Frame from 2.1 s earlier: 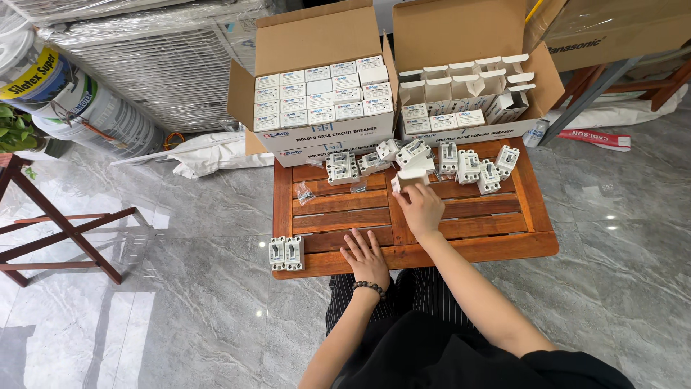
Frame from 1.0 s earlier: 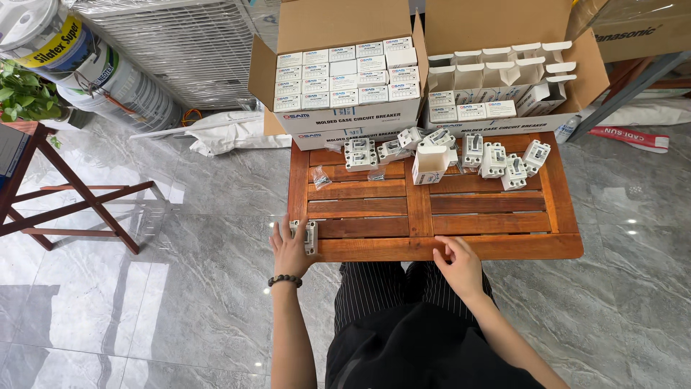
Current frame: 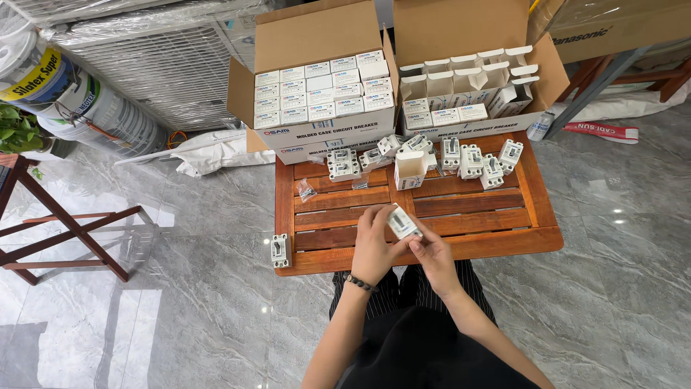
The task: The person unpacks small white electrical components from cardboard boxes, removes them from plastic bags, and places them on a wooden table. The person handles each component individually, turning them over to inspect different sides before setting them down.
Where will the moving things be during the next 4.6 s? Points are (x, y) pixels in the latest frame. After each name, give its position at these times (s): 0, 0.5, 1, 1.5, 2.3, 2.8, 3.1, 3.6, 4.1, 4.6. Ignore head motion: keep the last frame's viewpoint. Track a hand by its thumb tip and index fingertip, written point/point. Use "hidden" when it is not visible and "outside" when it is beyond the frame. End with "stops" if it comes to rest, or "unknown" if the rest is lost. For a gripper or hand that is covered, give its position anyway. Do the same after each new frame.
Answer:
white circuit breaker: (403, 225) (421, 227) (422, 228) (412, 227) (413, 231) (422, 229) (420, 232) (415, 226) (422, 234) (422, 235)
left hand: (414, 239)/(394, 208) (404, 242)/(398, 212) (409, 245)/(397, 216) (391, 236)/(382, 209) (389, 239)/(385, 219) (415, 249)/(396, 221) (422, 255)/(402, 230) (409, 251)/(400, 228) (408, 241)/(403, 219) (418, 251)/(405, 226)
right hand: (410, 241)/(410, 214) (441, 234)/(439, 211) (448, 227)/(434, 211) (426, 245)/(435, 211) (430, 243)/(436, 222) (442, 234)/(432, 217) (419, 253)/(431, 207) (425, 239)/(436, 205) (454, 223)/(422, 229) (451, 231)/(435, 208)

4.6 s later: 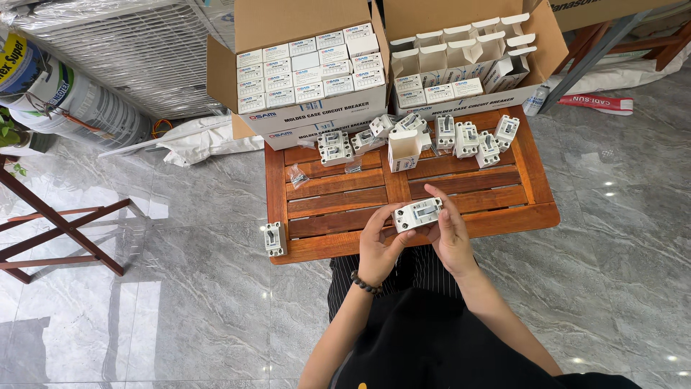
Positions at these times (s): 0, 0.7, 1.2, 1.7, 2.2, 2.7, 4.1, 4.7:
white circuit breaker: (418, 214) (409, 220) (422, 215) (423, 217) (428, 223) (405, 212) (389, 196) (390, 195)
small white cardboard box: (404, 151) (404, 151) (404, 151) (404, 151) (404, 151) (404, 151) (391, 191) (394, 197)
left hand: (414, 231)/(400, 206) (401, 215)/(405, 201) (408, 228)/(404, 197) (413, 233)/(406, 201) (418, 238)/(412, 207) (385, 218)/(382, 196) (379, 206)/(372, 184) (386, 203)/(396, 188)
right hand: (446, 210)/(430, 187) (429, 221)/(413, 203) (438, 212)/(434, 190) (425, 221)/(428, 194) (445, 215)/(438, 205) (416, 225)/(433, 193) (406, 203)/(397, 179) (403, 202)/(399, 180)

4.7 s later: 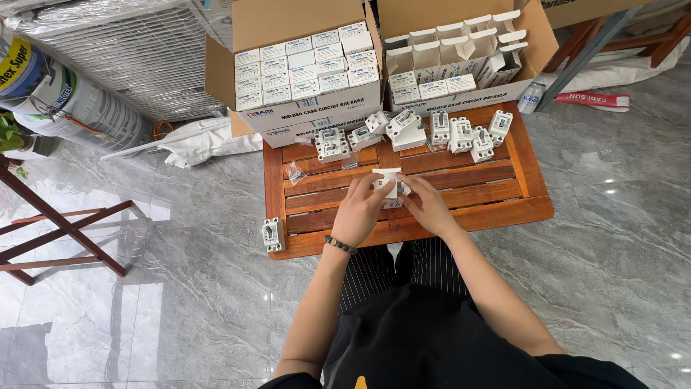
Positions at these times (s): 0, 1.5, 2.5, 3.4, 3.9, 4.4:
small plastic bag of screws: (295, 173) (295, 173) (331, 173) (398, 208) stops
left hand: (383, 198)/(392, 183) (320, 179)/(320, 174) (326, 173)/(323, 168) (386, 209)/(388, 202) (391, 207)/(388, 199) (399, 212)/(391, 195)
right hand: (400, 197)/(395, 176) (396, 202)/(394, 185) (404, 204)/(400, 193) (396, 213)/(399, 204) (409, 204)/(405, 196) (409, 210)/(412, 190)

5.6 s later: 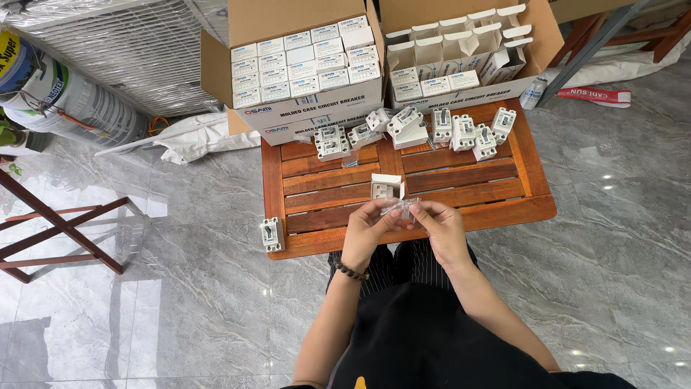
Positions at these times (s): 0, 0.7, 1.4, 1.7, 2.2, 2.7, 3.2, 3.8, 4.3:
small plastic bag of screws: (401, 207) (396, 210) (394, 213) (389, 203) (391, 199) (392, 195) hidden hidden hidden
left hand: (398, 210)/(397, 201) (392, 209)/(386, 209) (392, 216)/(392, 213) (385, 208)/(374, 196) (388, 195)/(389, 179) (375, 202)/(383, 182) (375, 187)/(366, 176) (377, 201)/(375, 183) (374, 199)/(375, 188)
right hand: (412, 205)/(409, 206) (404, 212)/(403, 205) (400, 216)/(395, 210) (406, 205)/(408, 196) (400, 195)/(402, 186) (403, 194)/(400, 187) (393, 192)/(392, 185) stops

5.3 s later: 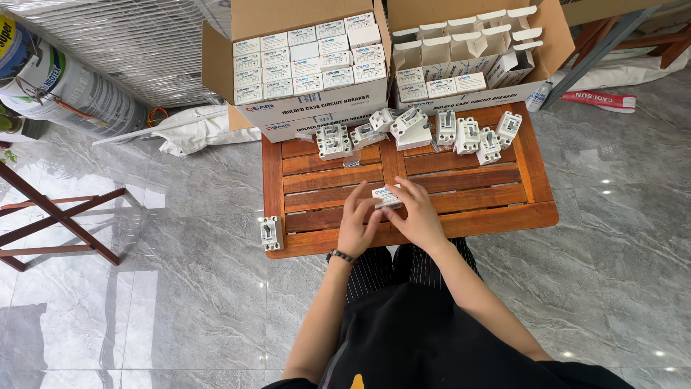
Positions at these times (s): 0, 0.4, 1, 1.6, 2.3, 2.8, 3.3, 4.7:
small white cardboard box: (388, 197) (406, 156) (449, 64) (440, 57) (445, 65) (434, 75) stops
small white cardboard box: (512, 66) (512, 66) (512, 66) (512, 66) (512, 66) (512, 66) (515, 63) (446, 144)
left hand: (377, 209)/(379, 201) (376, 228)/(359, 204) stops
right hand: (386, 207)/(385, 185) (415, 171)/(420, 143) (453, 72)/(453, 43) (450, 53)/(446, 32) (454, 71)/(450, 46) (436, 77)/(440, 64) (491, 79)/(494, 75) (422, 164)/(433, 133)

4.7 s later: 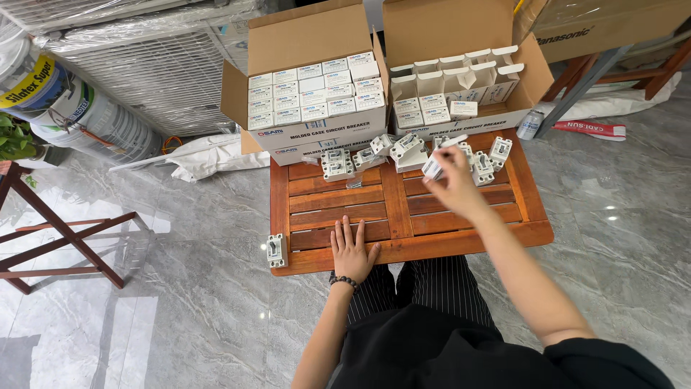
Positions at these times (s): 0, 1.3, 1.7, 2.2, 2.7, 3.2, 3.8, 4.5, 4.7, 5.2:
white circuit breaker: (276, 251) (276, 251) (280, 243) (371, 214) (409, 218) (400, 226) (408, 226) (399, 219) (405, 224) (405, 225)
small white cardboard box: (443, 159) (400, 176) stops
left hand: (379, 242)/(362, 220) (300, 247)/(276, 227) (288, 251)/(269, 235) (383, 229)/(359, 207) (404, 250)/(386, 208) (398, 242)/(390, 218) (403, 238)/(400, 220) (401, 238)/(390, 215) (411, 241)/(399, 216) (406, 243)/(397, 215)
right hand: (422, 180)/(431, 153) (400, 195)/(396, 188) (414, 218)/(415, 209) (389, 216)/(373, 218) (416, 205)/(398, 232) (423, 210)/(396, 221) (395, 229)/(401, 215) (412, 231)/(408, 195) (434, 205)/(404, 211) (437, 214)/(407, 219)

